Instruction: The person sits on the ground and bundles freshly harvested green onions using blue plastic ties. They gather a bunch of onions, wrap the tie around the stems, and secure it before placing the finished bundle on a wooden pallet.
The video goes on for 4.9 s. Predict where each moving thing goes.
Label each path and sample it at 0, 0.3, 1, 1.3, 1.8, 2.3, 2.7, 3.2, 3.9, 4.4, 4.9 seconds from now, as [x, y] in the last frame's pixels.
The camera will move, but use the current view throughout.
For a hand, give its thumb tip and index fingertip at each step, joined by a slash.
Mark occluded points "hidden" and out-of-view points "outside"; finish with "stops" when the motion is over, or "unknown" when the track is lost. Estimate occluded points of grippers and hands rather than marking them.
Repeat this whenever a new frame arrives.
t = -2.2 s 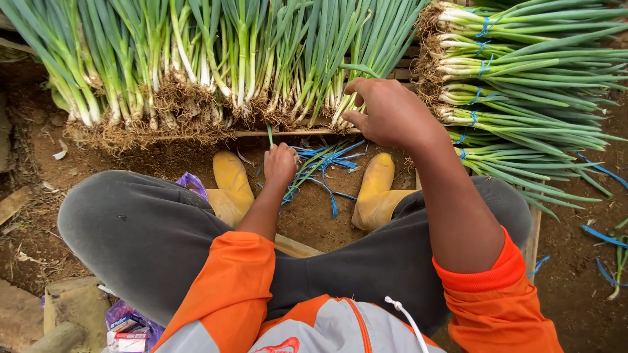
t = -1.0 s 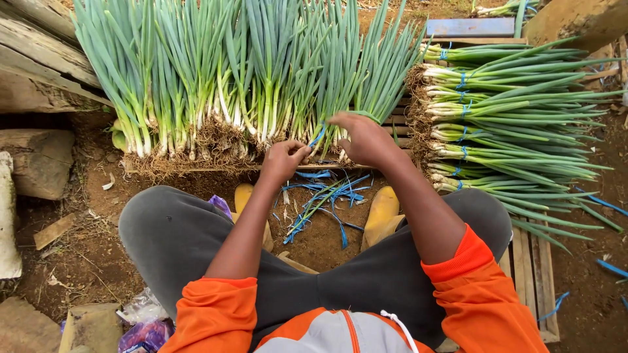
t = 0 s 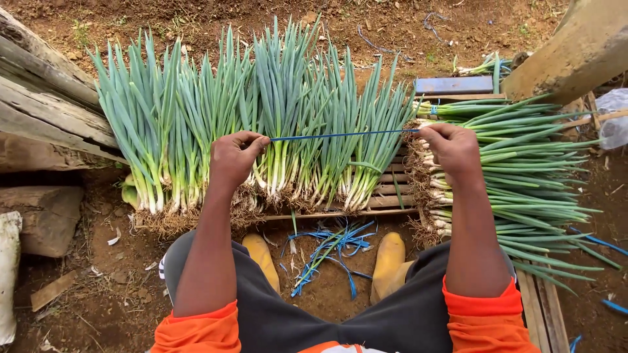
blue plastic tie: [339, 134] [344, 129] [342, 182] [345, 169] [385, 154] [388, 151] [370, 140] [266, 160] [325, 180] [305, 174] [267, 168]
left hand: [266, 142]/[267, 144] [255, 134]/[257, 139] [340, 178]/[341, 170] [333, 175]/[336, 183] [331, 179]/[332, 186] [302, 170]/[302, 172] [277, 150]/[282, 151] [247, 145]/[252, 146] [322, 177]/[320, 175] [279, 153]/[282, 156] [195, 135]/[201, 140]
right hand: [421, 131]/[420, 131] [436, 123]/[433, 124] [347, 172]/[343, 180] [360, 159]/[356, 170] [451, 126]/[440, 134] [493, 132]/[480, 137] [476, 129]/[468, 139] [471, 128]/[466, 133] [331, 183]/[325, 184] [329, 194]/[327, 199] [337, 201]/[334, 207]

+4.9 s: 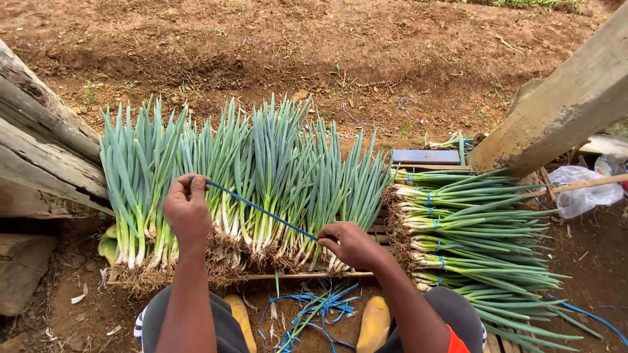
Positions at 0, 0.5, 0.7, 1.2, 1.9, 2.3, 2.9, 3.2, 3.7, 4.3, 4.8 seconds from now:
bunch of green onions: [272, 176] [272, 176] [272, 176] [272, 176] [272, 176] [272, 176] [272, 176] [272, 176] [279, 164] [289, 174] [309, 192]
blue plastic tie: [260, 209] [215, 184] [257, 187] [356, 190] [393, 160] [387, 154] [390, 156] [388, 157] [389, 160] [392, 164] [371, 180]
left hand: [198, 178]/[203, 182] [164, 178]/[170, 181] [245, 187]/[245, 189] [335, 245]/[334, 244] [290, 252]/[287, 250] [270, 237]/[249, 227] [272, 231]/[252, 221] [272, 228]/[256, 216] [272, 229]/[259, 218] [291, 217]/[266, 212] [307, 217]/[287, 210]
right hand: [322, 242]/[319, 248] [365, 247]/[362, 247] [333, 235]/[328, 236] [356, 194]/[348, 194] [390, 176]/[381, 174] [386, 176]/[377, 175] [388, 176]/[379, 174] [387, 177]/[378, 175] [388, 179]/[378, 177] [390, 185]/[381, 183] [370, 196]/[362, 194]

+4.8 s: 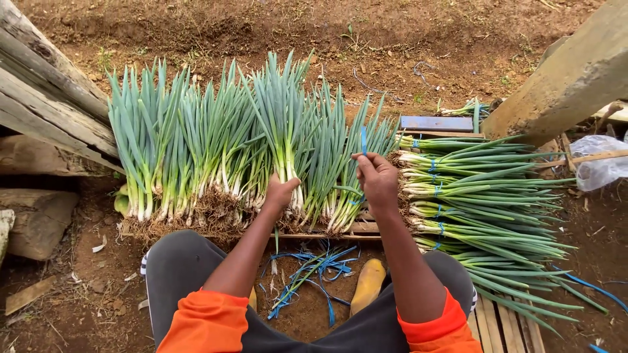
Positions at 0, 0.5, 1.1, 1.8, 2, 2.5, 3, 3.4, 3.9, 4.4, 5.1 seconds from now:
bunch of green onions: [282, 137] [323, 134] [327, 140] [304, 138] [306, 143] [305, 134] [290, 135] [308, 134] [315, 132] [311, 133] [289, 136]
blue plastic tie: [364, 142] [338, 171] [294, 184] [282, 180] [286, 181] [284, 172] [328, 170] hidden hidden hidden hidden
left hand: [303, 182]/[284, 175] [340, 202]/[321, 181] [331, 213]/[325, 203] [328, 187]/[310, 190] [325, 194]/[321, 196] [321, 188]/[318, 189] [315, 181]/[309, 186] [322, 189]/[316, 182] [326, 193]/[312, 187] [325, 193]/[309, 195] [325, 185]/[313, 194]
right hand: [362, 159]/[354, 157] [322, 170]/[327, 167] [304, 184]/[319, 188] [306, 180]/[311, 185] [320, 175]/[321, 184] [326, 177]/[321, 174] [340, 174]/[339, 174] [316, 191]/[310, 192] [311, 187]/[306, 191] [323, 193]/[312, 190] [324, 186]/[320, 183]

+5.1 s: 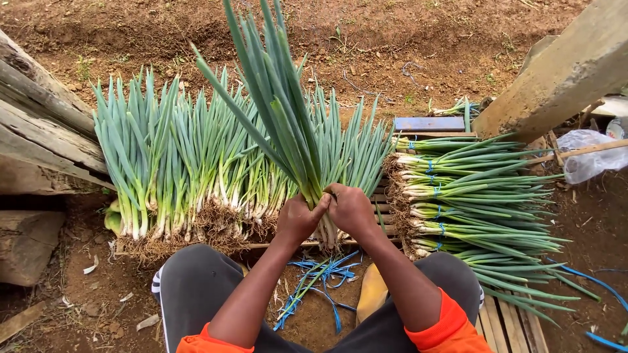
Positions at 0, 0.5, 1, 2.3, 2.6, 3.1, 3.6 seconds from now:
bunch of green onions: [292, 147] [272, 145] [250, 152] [291, 153] [287, 144] [290, 158] [299, 157]
blue plastic tie: hidden hidden [316, 174] [316, 175] [323, 185] [329, 203] [330, 208]
left hand: [332, 197]/[318, 204] [322, 188]/[310, 197] [311, 174]/[317, 182] [306, 168]/[321, 175] [319, 183]/[318, 181] [330, 202]/[318, 190] [338, 207]/[320, 202]
right hand: [330, 197]/[324, 194] [326, 195]/[321, 199] [315, 190]/[313, 187] [342, 200]/[325, 190] [319, 209]/[323, 207] [311, 213]/[323, 218] [307, 209]/[320, 214]

